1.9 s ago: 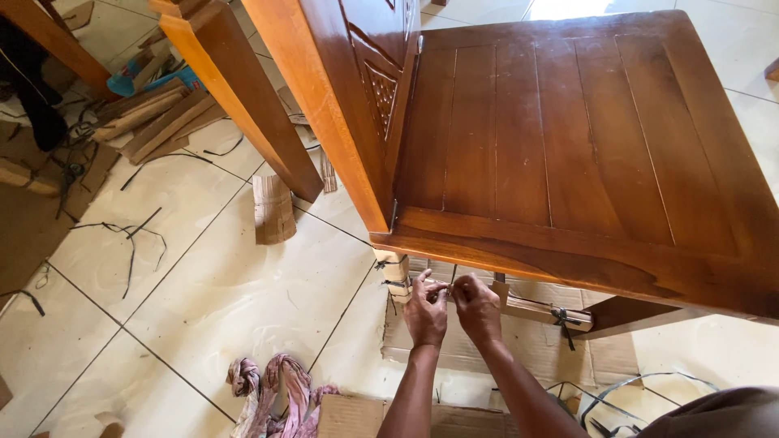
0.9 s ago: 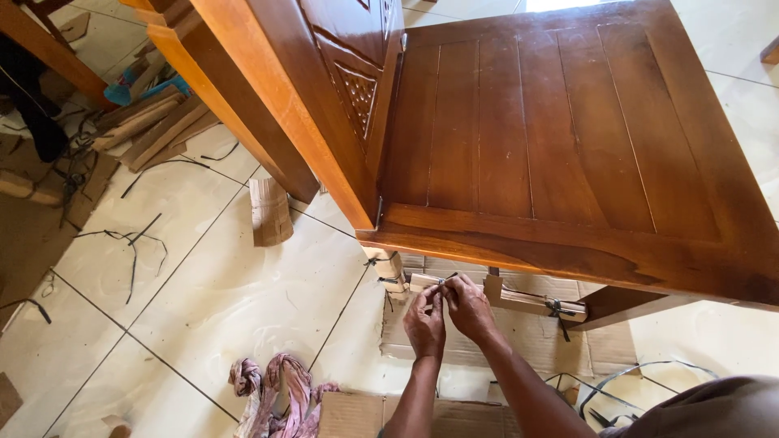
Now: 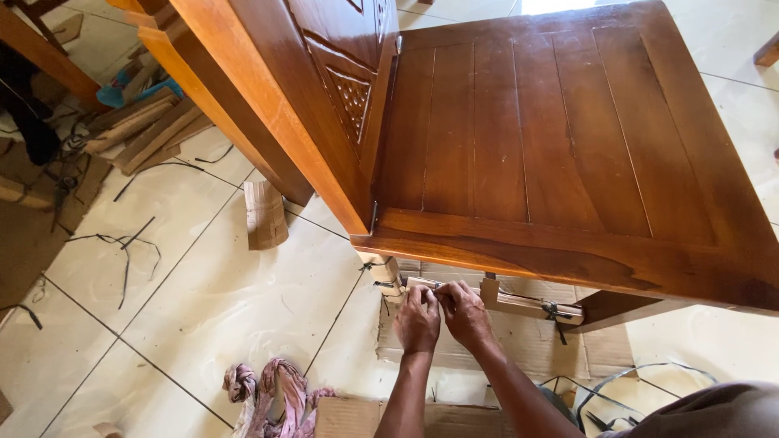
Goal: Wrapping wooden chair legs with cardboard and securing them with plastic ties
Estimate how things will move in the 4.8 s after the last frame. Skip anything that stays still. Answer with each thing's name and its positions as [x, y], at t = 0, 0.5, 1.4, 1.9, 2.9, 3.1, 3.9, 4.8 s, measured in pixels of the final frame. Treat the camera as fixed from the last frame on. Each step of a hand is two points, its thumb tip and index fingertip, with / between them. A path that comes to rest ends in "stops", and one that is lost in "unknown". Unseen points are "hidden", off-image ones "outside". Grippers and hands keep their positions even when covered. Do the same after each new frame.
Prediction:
short black plastic tie: [435, 292] [437, 293] [439, 298] [444, 304] stops
left hand: [429, 293]/[429, 294] [424, 286]/[423, 289] [424, 288]/[423, 288] [457, 342]/[451, 342] [463, 344]/[459, 351] [471, 334]/[473, 340] [634, 407]/[630, 416] outside
right hand: [439, 300]/[438, 296] [448, 307]/[449, 310] [450, 330]/[454, 334] [467, 393]/[467, 397] [448, 403]/[453, 406] [449, 405]/[456, 404] outside outside

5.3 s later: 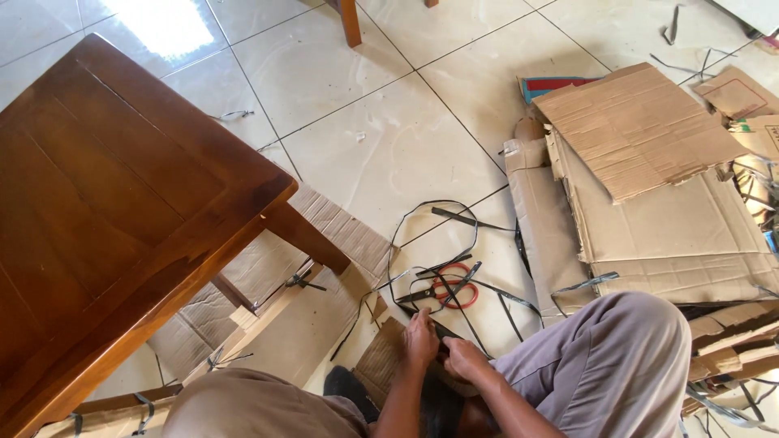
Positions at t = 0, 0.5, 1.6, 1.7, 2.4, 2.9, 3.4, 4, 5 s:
long black plastic strip: hidden [406, 308] [383, 260] [386, 258] [454, 289] [453, 293] [534, 311] [573, 345] [569, 346]
left hand: [430, 324]/[430, 309] [420, 308]/[417, 316] [387, 269]/[390, 265] [395, 267]/[389, 264] [456, 289]/[457, 282] [446, 289]/[450, 287] [530, 303]/[534, 303] [556, 337]/[555, 328] [565, 360]/[559, 340]
right hand: [454, 360]/[447, 345] [448, 334]/[449, 326] [493, 281]/[491, 264] [485, 287]/[485, 269] [461, 299]/[456, 286] [458, 301]/[453, 293] [543, 319]/[534, 313] [583, 352]/[594, 343] [623, 338]/[637, 346]

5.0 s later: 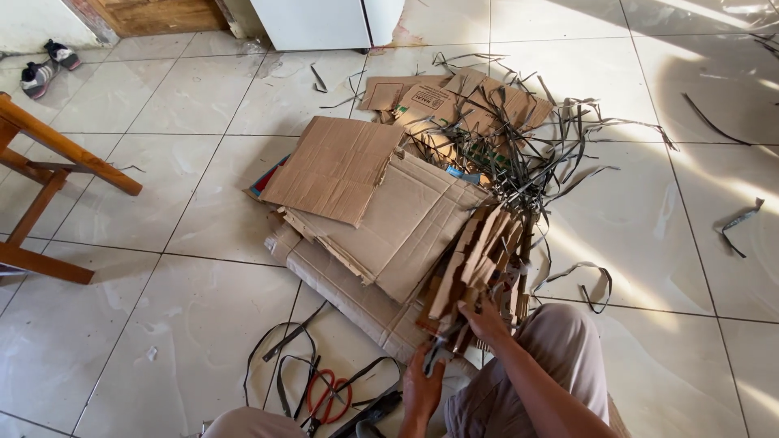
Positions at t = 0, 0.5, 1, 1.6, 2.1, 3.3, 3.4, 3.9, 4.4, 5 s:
black plastic tie strip: [584, 273] [584, 273] [584, 273] [584, 273] [545, 225] [448, 290] [448, 309] [425, 364] [381, 369] outside
long black plastic strip: [438, 347] [455, 332] [481, 314] [508, 293] hidden hidden hidden hidden hidden hidden
left hand: [442, 362]/[430, 348] [441, 353]/[422, 332] [457, 334]/[444, 298] [461, 323]/[449, 286] [479, 339]/[461, 296] [447, 303]/[452, 313] [439, 310]/[449, 317] [403, 330]/[417, 326] [375, 397]/[379, 392] outside
right hand: [461, 304]/[480, 293] [474, 312]/[484, 289] [524, 310]/[529, 303] [568, 289]/[575, 280] [558, 211]/[555, 210] [452, 324]/[455, 324] [446, 341]/[452, 344] [438, 365]/[443, 365] [369, 381]/[373, 384] outside

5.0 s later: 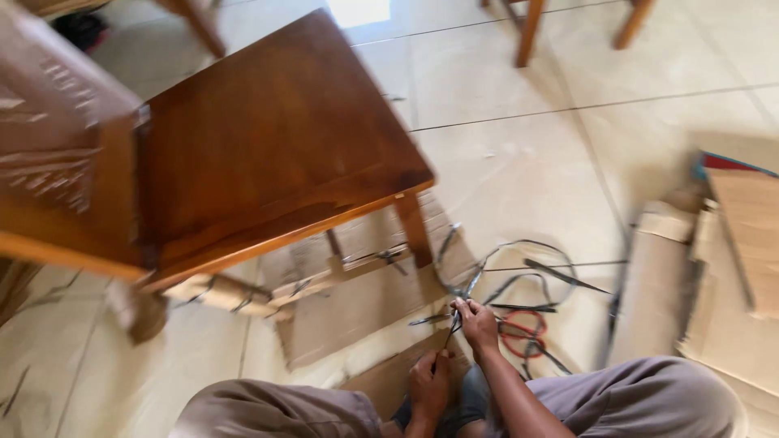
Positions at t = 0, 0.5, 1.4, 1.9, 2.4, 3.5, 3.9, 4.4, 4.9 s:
black plastic tie strip: [453, 322] [452, 301] [391, 301] [378, 297] [375, 288] [360, 274] [359, 271] [361, 285] [355, 265]
left hand: [444, 356]/[448, 359] [363, 311]/[361, 304] [348, 267]/[344, 257] [349, 258]/[344, 255] [346, 245]/[343, 256] [334, 261]/[335, 258] [332, 255]/[330, 258] [336, 258]/[337, 255] [340, 266]/[346, 254]
right hand: [460, 301]/[455, 311] [437, 316]/[441, 313] [372, 282]/[366, 277] [364, 268]/[360, 268] [359, 270]/[354, 268] [343, 275]/[346, 275] [348, 273]/[348, 268] [351, 288]/[344, 282] [334, 273]/[326, 261]

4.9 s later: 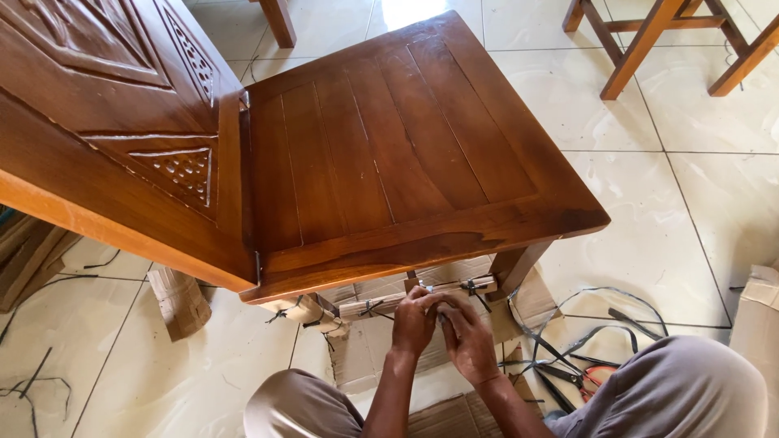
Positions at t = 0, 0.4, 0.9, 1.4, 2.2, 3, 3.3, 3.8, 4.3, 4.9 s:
left hand: [436, 306]/[445, 295] [432, 306]/[426, 278] [423, 305]/[422, 276] [417, 300]/[423, 299] [420, 281]/[413, 286] [422, 277]/[419, 275] [426, 276]/[424, 281] [427, 292]/[429, 283] [428, 287]/[431, 282] [426, 292]/[426, 286]
right hand: [441, 318]/[436, 305] [442, 309]/[442, 300] [431, 313]/[430, 307] [436, 298]/[429, 298] [437, 312]/[431, 305] [441, 322]/[436, 312] [440, 326]/[433, 317] [444, 319]/[437, 302] [435, 303]/[429, 293] [438, 291]/[443, 285]

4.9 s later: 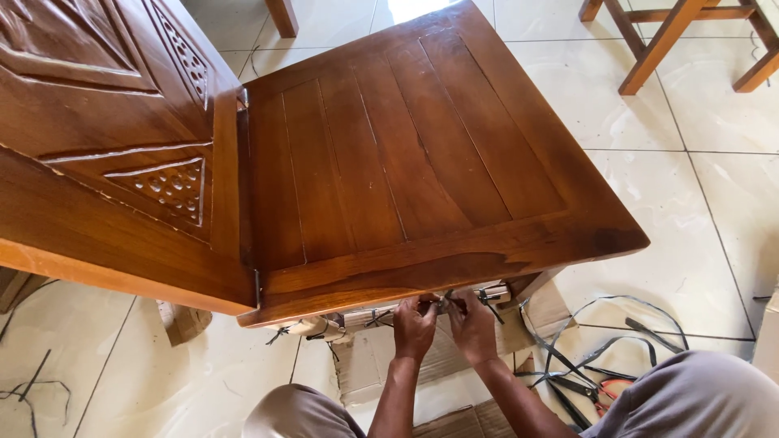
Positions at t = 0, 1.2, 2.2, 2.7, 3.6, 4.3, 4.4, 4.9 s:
left hand: [435, 305]/[435, 300] [434, 310]/[434, 305] [430, 310]/[428, 305] [426, 299]/[421, 307] [431, 292]/[424, 295] [388, 317]/[369, 319] [395, 322]/[364, 326] [408, 331]/[377, 320]
right hand: [448, 305]/[453, 299] [441, 309]/[440, 307] [440, 312]/[441, 309] [448, 322]/[448, 319] [448, 338]/[451, 342] [555, 258]/[568, 248] [552, 264]/[556, 254] [544, 278]/[546, 256]

